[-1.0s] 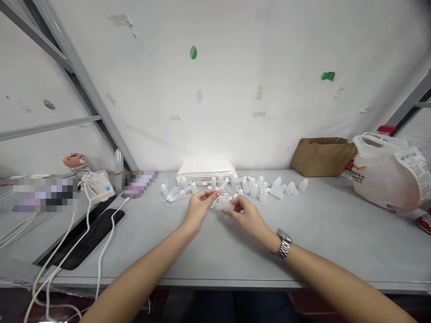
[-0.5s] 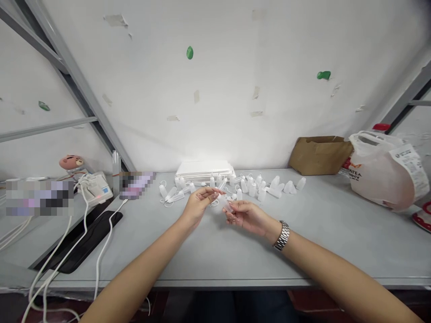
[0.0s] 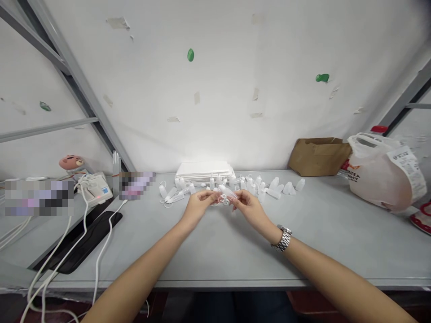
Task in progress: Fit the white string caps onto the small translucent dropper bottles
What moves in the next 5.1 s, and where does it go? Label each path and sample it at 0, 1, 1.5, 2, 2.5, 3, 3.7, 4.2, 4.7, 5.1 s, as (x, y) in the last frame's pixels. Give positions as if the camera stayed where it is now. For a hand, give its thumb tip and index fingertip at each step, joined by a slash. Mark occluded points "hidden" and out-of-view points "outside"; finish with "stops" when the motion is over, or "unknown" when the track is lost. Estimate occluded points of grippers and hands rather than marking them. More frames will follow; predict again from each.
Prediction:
small translucent dropper bottle: (229, 193) (231, 194) (223, 205) (225, 204) (226, 202) (224, 201) (224, 198) (222, 204) stops
left hand: (219, 193)/(221, 194) (217, 190)/(221, 191) (221, 194)/(229, 198) (222, 195)/(230, 196) (222, 194)/(230, 195) (222, 195)/(224, 197) (214, 187)/(225, 192) (218, 192)/(223, 190) (221, 195)/(223, 197) (217, 190)/(223, 187)
right hand: (229, 197)/(230, 199) (232, 196)/(230, 202) (224, 208)/(226, 218) (229, 203)/(226, 212) (225, 207)/(227, 217) (222, 205)/(223, 208) (226, 202)/(223, 206) (226, 206)/(223, 215) (218, 214)/(226, 213) (226, 206)/(221, 214)

